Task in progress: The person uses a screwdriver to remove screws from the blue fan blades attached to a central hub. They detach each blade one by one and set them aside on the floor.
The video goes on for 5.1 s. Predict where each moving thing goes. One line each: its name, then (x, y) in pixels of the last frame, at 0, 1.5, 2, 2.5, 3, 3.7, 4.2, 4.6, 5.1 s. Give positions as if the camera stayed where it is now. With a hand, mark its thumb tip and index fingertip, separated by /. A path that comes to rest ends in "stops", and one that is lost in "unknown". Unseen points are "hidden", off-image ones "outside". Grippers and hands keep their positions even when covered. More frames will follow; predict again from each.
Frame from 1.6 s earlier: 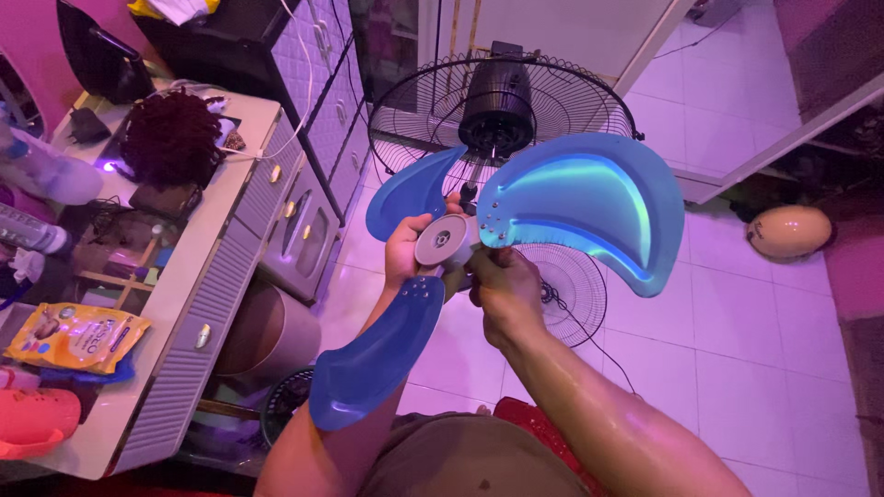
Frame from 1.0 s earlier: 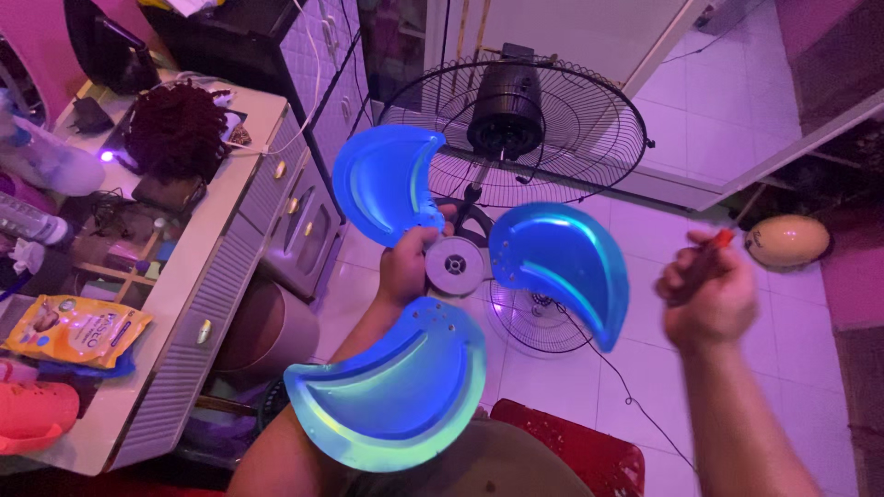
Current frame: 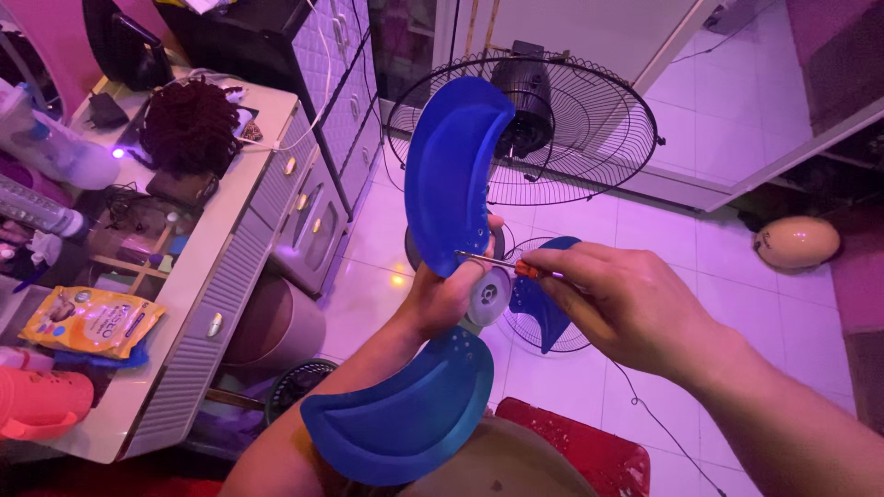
grey fan hub with blue blades: (488, 295) (490, 314) (489, 317) (488, 315) (487, 310) (486, 316) (488, 311) (486, 316) (487, 321)
single blue fan blade: (450, 168) (496, 199) (492, 206) (492, 205) (486, 200) (486, 207) (489, 198) (486, 207) (486, 214)
orange-handled screwdriver: (524, 269) (540, 282) (527, 287) (540, 278) (533, 282) (533, 286) (542, 278) (533, 287) (528, 288)
left hand: (485, 261)/(495, 226) (495, 279)/(510, 252) (499, 277)/(510, 253) (494, 278)/(506, 252) (496, 266)/(502, 246) (494, 276)/(503, 256) (494, 274)/(506, 251) (496, 277)/(507, 254) (495, 281)/(507, 260)
right hand: (549, 292)/(526, 260) (557, 292)/(557, 292) (569, 325)/(536, 288) (556, 279)/(552, 248) (556, 311)/(549, 281) (566, 316)/(558, 295) (555, 291)/(553, 280) (557, 311)/(559, 296) (555, 312)/(563, 304)

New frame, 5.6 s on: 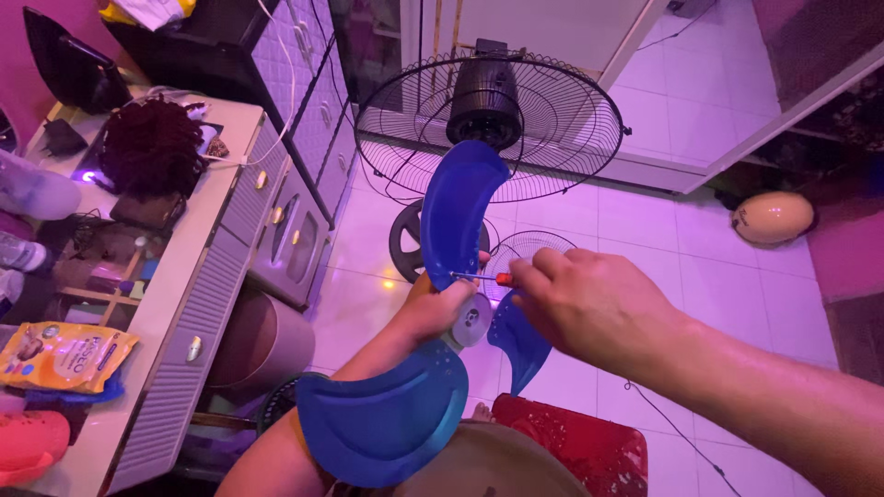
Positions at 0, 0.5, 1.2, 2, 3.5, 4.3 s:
single blue fan blade: (457, 210) (451, 205) (450, 208) (454, 206) (438, 200) (426, 197)
orange-handled screwdriver: (503, 279) (500, 273) (499, 281) (504, 275) (490, 266) (509, 270)
right hand: (528, 309)/(519, 272) (526, 292)/(516, 268) (526, 302)/(535, 290) (542, 301)/(538, 283) (531, 291)/(506, 265) (531, 291)/(519, 265)

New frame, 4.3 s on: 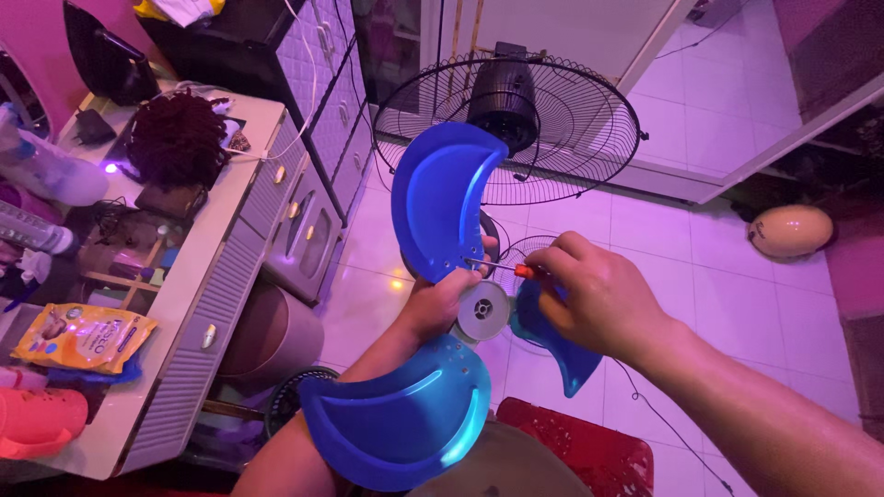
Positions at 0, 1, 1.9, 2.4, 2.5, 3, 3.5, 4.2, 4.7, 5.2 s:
grey fan hub with blue blades: (482, 311) (486, 323) (463, 298) (427, 230) (430, 229) (437, 226) (463, 237) (504, 259) (527, 265) (556, 262)
single blue fan blade: (441, 196) (427, 213) (404, 212) (399, 171) (408, 170) (416, 175) (412, 169) (429, 150) (421, 122) (347, 158)
orange-handled screwdriver: (522, 271) (481, 267) (550, 192) (570, 241) (526, 244) (496, 243) hidden hidden hidden hidden
left hand: (476, 274)/(490, 246) (479, 283)/(497, 276) (444, 261)/(474, 245) (409, 207)/(440, 184) (412, 205)/(443, 183) (421, 204)/(449, 185) (440, 206)/(466, 192) (475, 231)/(478, 221) (454, 206)/(448, 213) (404, 250)/(402, 256)
right hand: (543, 292)/(532, 266) (492, 287)/(483, 271) (548, 223)/(541, 212) (549, 240)/(556, 241) (501, 255)/(508, 254) (465, 241)/(461, 241) (524, 245)/(496, 241) (522, 254)/(501, 253) (541, 261)/(512, 270) (568, 254)/(554, 262)

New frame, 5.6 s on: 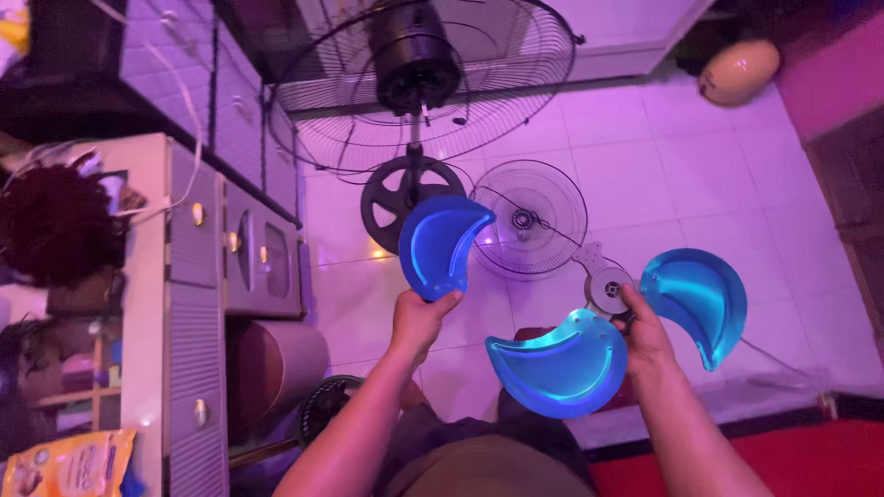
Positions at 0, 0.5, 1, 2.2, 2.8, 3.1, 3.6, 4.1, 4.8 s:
grey fan hub with blue blades: (610, 290) (553, 306) (522, 297) (469, 285) (437, 274) (417, 258) (344, 226) (335, 220) (339, 204)
single blue fan blade: (439, 244) (419, 273) (403, 286) (523, 275) stops
left hand: (460, 294)/(457, 294) (435, 309)/(428, 311) (418, 315)/(409, 316) (348, 301)/(359, 310) (327, 260)/(341, 258) (307, 239)/(309, 250) (269, 217)/(273, 216) (269, 222)/(275, 221) (264, 224)/(267, 221)
right hand: (626, 292)/(611, 294) (561, 299)/(557, 307) (530, 290)/(528, 301) (477, 279)/(471, 287) (444, 265)/(445, 273) (422, 250)/(423, 258) (346, 216)/(353, 226) (341, 210)/(345, 220) (346, 193)/(351, 206)

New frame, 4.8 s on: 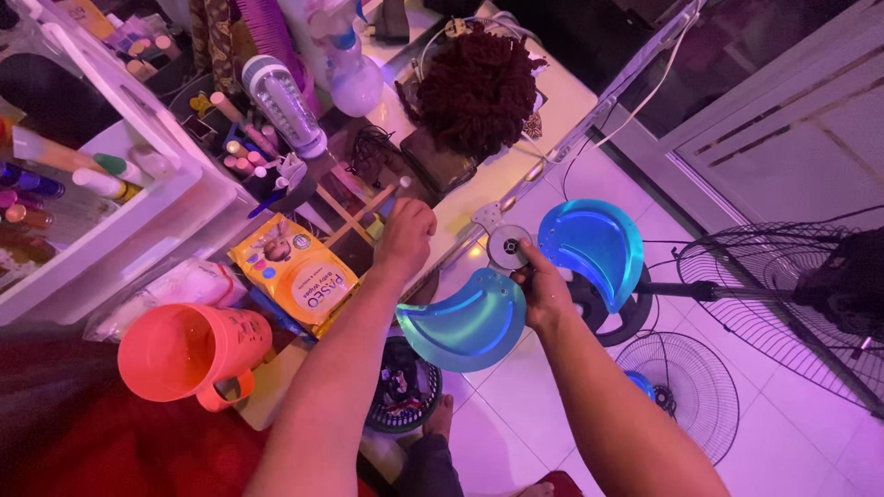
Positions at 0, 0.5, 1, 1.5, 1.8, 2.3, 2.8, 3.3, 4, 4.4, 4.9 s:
grey fan hub with blue blades: (510, 247) (508, 248) (535, 289) (567, 398) (574, 420) outside outside outside outside outside outside
orange-handled screwdriver: hidden hidden hidden (612, 399) (671, 452) outside outside outside outside outside outside
left hand: (424, 230)/(428, 229) (421, 226)/(413, 185) (459, 293)/(419, 257) (555, 392)/(558, 369) (565, 429)/(564, 392) outside outside outside outside outside outside
right hand: (524, 240)/(521, 257) (523, 241)/(519, 256) (552, 284)/(546, 302) (601, 413)/(587, 411) (636, 486)/(640, 475) outside outside outside outside outside outside

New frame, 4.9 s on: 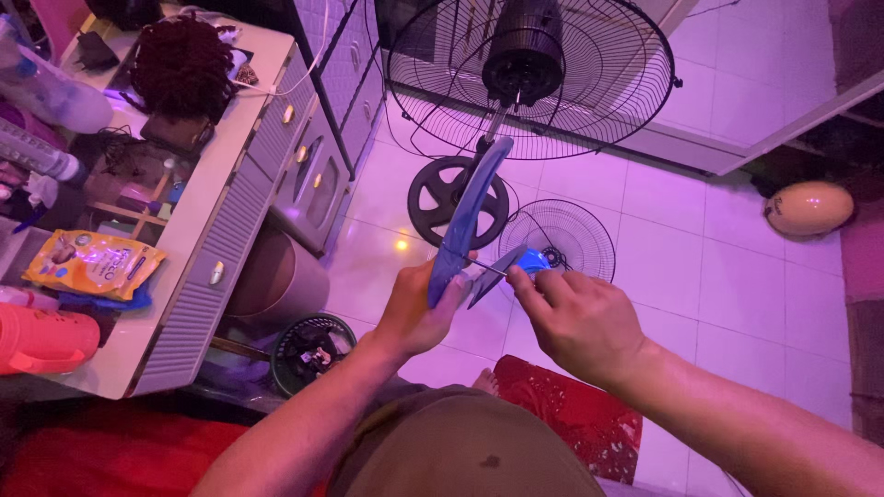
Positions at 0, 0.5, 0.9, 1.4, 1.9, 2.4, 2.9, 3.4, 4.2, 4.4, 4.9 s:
grey fan hub with blue blades: (460, 286) (462, 293) (459, 284) (460, 299) (459, 304) (459, 311) (460, 298) (463, 282) (467, 297) stops
left hand: (458, 275)/(472, 255) (461, 276)/(474, 255) (456, 270)/(468, 252) (459, 280)/(468, 268) (456, 283)/(466, 273) (458, 284)/(468, 275) (460, 274)/(471, 262) (456, 273)/(470, 254) (464, 282)/(475, 269) (465, 281)/(475, 269) (465, 273)/(474, 260)
right hand: (538, 301)/(513, 270) (543, 292)/(531, 274) (517, 280)/(515, 296) (519, 298)/(517, 269) (532, 305)/(512, 276) (530, 297)/(522, 284) (535, 285)/(533, 307) (524, 293)/(520, 292) (532, 301)/(535, 288) (535, 302)/(523, 271) (533, 284)/(528, 267)

